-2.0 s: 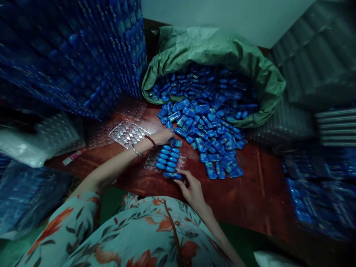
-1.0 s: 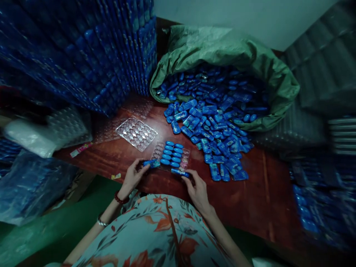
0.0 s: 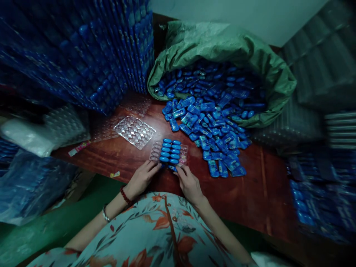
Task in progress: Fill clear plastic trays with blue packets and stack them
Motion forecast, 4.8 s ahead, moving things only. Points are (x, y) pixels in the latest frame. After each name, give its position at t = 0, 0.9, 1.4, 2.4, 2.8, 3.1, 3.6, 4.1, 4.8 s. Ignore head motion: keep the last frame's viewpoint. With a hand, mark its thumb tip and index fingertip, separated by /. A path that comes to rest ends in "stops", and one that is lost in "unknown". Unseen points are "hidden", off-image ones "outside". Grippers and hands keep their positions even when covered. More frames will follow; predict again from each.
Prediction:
blue packet: (163, 165) (169, 157) stops
blue packet: (173, 168) (179, 159) stops
blue packet: hidden hidden hidden (162, 121) (154, 136) (159, 139) (165, 131) stops
blue packet: hidden hidden hidden (188, 145) (186, 143) (186, 142) (191, 135) stops
blue packet: hidden hidden hidden hidden hidden hidden hidden (195, 118) (153, 137)
blue packet: hidden hidden hidden hidden hidden hidden hidden (205, 126) (192, 144)
left hand: (154, 171)/(163, 165) (157, 173)/(168, 165) (178, 130)/(180, 123) (162, 126)/(161, 124) (153, 139)/(154, 136) (154, 142)/(161, 138) (164, 135)/(167, 134) (190, 127)/(196, 122) (150, 140)/(150, 136)
right hand: (177, 173)/(173, 167) (172, 173)/(168, 166) (185, 126)/(181, 121) (191, 148)/(184, 142) (190, 148)/(180, 142) (189, 148)/(181, 142) (192, 139)/(187, 136) (201, 126)/(202, 126) (194, 150)/(188, 145)

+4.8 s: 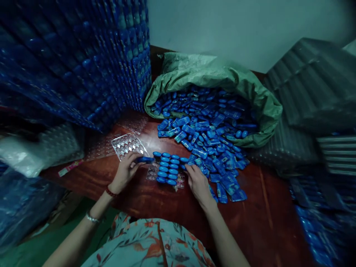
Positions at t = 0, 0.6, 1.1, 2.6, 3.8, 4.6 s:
blue packet: (145, 159) (156, 156) (146, 189) stops
blue packet: (185, 166) (183, 165) (178, 194) stops
blue packet: hidden hidden (161, 131) (154, 167) (145, 195) (145, 195)
blue packet: hidden hidden (193, 158) (183, 173) (178, 200) (178, 200)
left hand: (142, 161)/(143, 156) (157, 163)/(161, 163) (161, 136)/(159, 133) (150, 171)/(158, 168) (141, 180)/(147, 173) (146, 137)/(151, 134)
right hand: (188, 171)/(182, 165) (188, 170)/(182, 168) (190, 153)/(189, 149) (184, 177)/(177, 172) (168, 149)/(168, 140) (152, 141)/(147, 131)

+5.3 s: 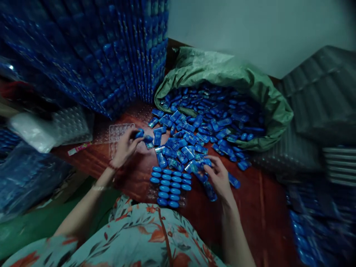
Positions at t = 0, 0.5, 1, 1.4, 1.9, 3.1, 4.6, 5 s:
blue packet: (138, 134) (151, 184) (151, 180) (147, 174) stops
blue packet: (206, 162) (185, 192) (181, 188) (177, 183) stops
blue packet: hidden hidden hidden hidden (161, 152) (145, 183) (144, 178) (144, 178)
blue packet: hidden hidden hidden hidden (178, 160) (176, 193) (174, 187) (174, 187)
blue packet: hidden hidden hidden hidden hidden hidden (130, 151) (130, 183)
blue packet: hidden hidden hidden hidden hidden hidden (209, 174) (186, 203)
left hand: (144, 137)/(142, 132) (144, 185)/(152, 180) (152, 187)/(156, 185) (148, 160)/(157, 159) (159, 154)/(164, 151) (140, 187)/(151, 183) (136, 153)/(135, 146) (130, 182)/(131, 176)
right hand: (203, 165)/(202, 159) (187, 195)/(180, 189) (183, 192)/(176, 185) (194, 176)/(185, 167) (182, 162)/(179, 156) (181, 199)/(173, 195) (201, 174)/(200, 169) (186, 200)/(185, 201)

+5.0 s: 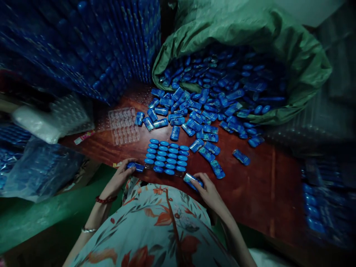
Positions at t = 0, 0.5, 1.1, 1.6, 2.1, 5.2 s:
blue packet: (136, 167) (144, 176) (142, 171) (140, 170) (146, 167) hidden
blue packet: (193, 182) (182, 175) (179, 172) (179, 172) (178, 171) hidden
left hand: (135, 165)/(136, 161) (138, 170)/(141, 167) (141, 182)/(151, 178) (138, 172)/(142, 167) (142, 172)/(151, 167) outside
right hand: (193, 179)/(192, 179) (190, 181)/(182, 174) (181, 176)/(174, 171) (183, 177)/(177, 169) (184, 176)/(175, 169) unknown

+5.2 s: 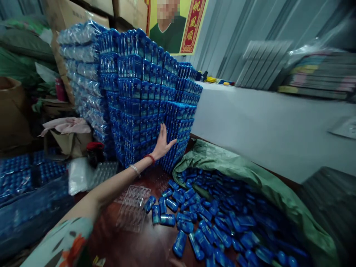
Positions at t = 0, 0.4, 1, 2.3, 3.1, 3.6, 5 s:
clear plastic tray: (133, 208) (133, 208) (135, 220) (156, 260) stops
blue packet: hidden hidden hidden (153, 196) (143, 241) (149, 241) (151, 251)
blue packet: hidden hidden hidden (162, 225) (177, 255) (173, 251) (167, 266)
left hand: (176, 140)/(166, 124) (190, 121)/(181, 108) (146, 207)/(148, 198) (153, 201)/(153, 193) (144, 247)/(148, 239) (141, 246)/(148, 239) (143, 262)/(151, 264)

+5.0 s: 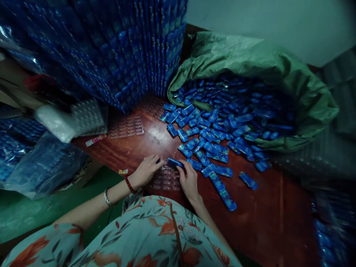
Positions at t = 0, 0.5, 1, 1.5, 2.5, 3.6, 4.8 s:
blue packet: (175, 163) (169, 158) (172, 158) (172, 158) (172, 158) (172, 158) hidden
blue packet: hidden hidden hidden (168, 123) (160, 161) stops
blue packet: hidden hidden (185, 150) (191, 157) (171, 165) (171, 162) hidden
left hand: (156, 165)/(163, 163) (159, 164)/(166, 160) (165, 141)/(166, 134) (166, 128)/(168, 125) (155, 166)/(165, 159) (170, 131)/(171, 132) (191, 168)/(190, 165)
right hand: (179, 166)/(175, 160) (173, 161)/(167, 160) (186, 152)/(184, 149) (189, 160)/(188, 156) (176, 169)/(169, 167) (183, 140)/(182, 135) (228, 201)/(225, 197)

